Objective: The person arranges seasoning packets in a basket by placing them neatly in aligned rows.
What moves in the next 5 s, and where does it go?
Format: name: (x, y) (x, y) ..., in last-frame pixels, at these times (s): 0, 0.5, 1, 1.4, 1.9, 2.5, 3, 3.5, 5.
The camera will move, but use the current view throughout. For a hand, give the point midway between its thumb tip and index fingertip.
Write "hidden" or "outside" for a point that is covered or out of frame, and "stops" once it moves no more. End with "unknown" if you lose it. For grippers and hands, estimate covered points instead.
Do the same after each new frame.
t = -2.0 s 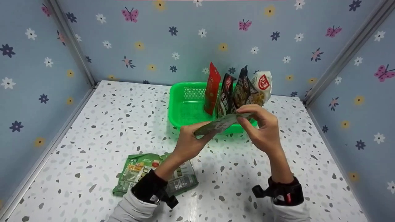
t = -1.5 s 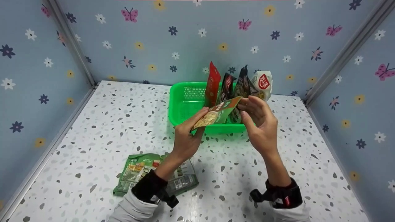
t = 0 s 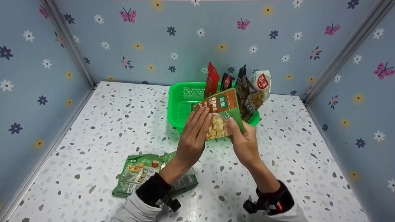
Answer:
brown and green seasoning packet: (220, 113) (221, 112) (231, 105) (234, 105) (236, 104) (236, 102) (229, 101) (218, 97) (204, 106)
left hand: (203, 117) (205, 118) (205, 118) (196, 121) (189, 125) stops
right hand: (221, 118) (225, 121) (237, 107) (240, 105) (241, 104) (241, 103) (232, 107) (219, 98) (203, 107)

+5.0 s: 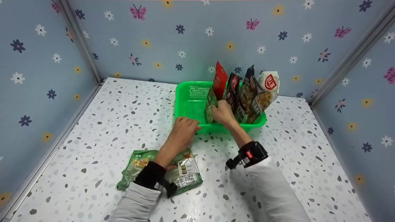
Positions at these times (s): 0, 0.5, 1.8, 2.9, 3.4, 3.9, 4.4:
right hand: (209, 106) (210, 105) (211, 106) (213, 100) (216, 116) (215, 122) (214, 122)

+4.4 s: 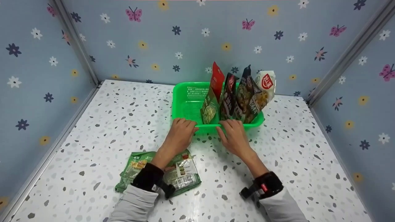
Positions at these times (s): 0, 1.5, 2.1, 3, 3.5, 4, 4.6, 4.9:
yellow and green seasoning packet: (135, 170) (135, 170) (142, 176) (142, 177) (151, 174) (173, 151) (193, 138) (192, 137)
left hand: (194, 124) (180, 137) (156, 146) (149, 158) (154, 156) (169, 137) (191, 128) (193, 126)

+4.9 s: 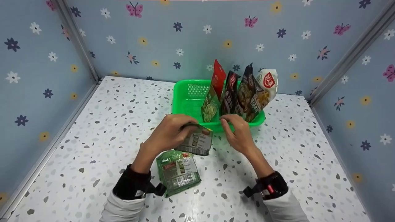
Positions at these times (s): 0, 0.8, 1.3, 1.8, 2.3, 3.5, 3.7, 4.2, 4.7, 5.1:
yellow and green seasoning packet: (194, 139) (202, 138) (203, 138) (207, 128) (216, 121) (217, 119) (217, 119) (209, 111) (214, 113) (216, 117)
left hand: (194, 125) (201, 124) (202, 125) (200, 111) (207, 123) (208, 124) (207, 123) (200, 114) (198, 114) (202, 118)
right hand: (216, 117) (202, 131) (203, 131) (213, 123) (222, 117) (223, 116) (223, 116) (226, 111) (212, 121) (211, 121)

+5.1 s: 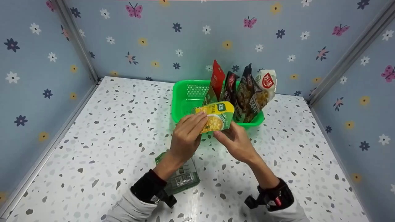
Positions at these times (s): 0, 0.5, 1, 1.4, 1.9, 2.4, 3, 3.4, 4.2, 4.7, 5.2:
yellow and green seasoning packet: (214, 117) (216, 118) (217, 118) (221, 115) (231, 112) (233, 110) (233, 110) (231, 111) (220, 100) (211, 97) (200, 96)
left hand: (201, 118) (207, 121) (208, 122) (210, 121) (198, 113) (185, 114) (185, 122) stops
right hand: (210, 121) (211, 121) (215, 121) (222, 117) (232, 110) (234, 108) (234, 109) (231, 109) (221, 100) (209, 95) (197, 98)

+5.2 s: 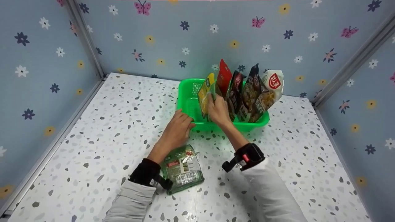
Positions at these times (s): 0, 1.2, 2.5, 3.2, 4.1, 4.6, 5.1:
yellow and green seasoning packet: (206, 95) (204, 104) (205, 104) (208, 104) stops
right hand: (204, 96) (206, 105) (206, 105) (212, 107) (217, 111) (215, 108) (214, 120)

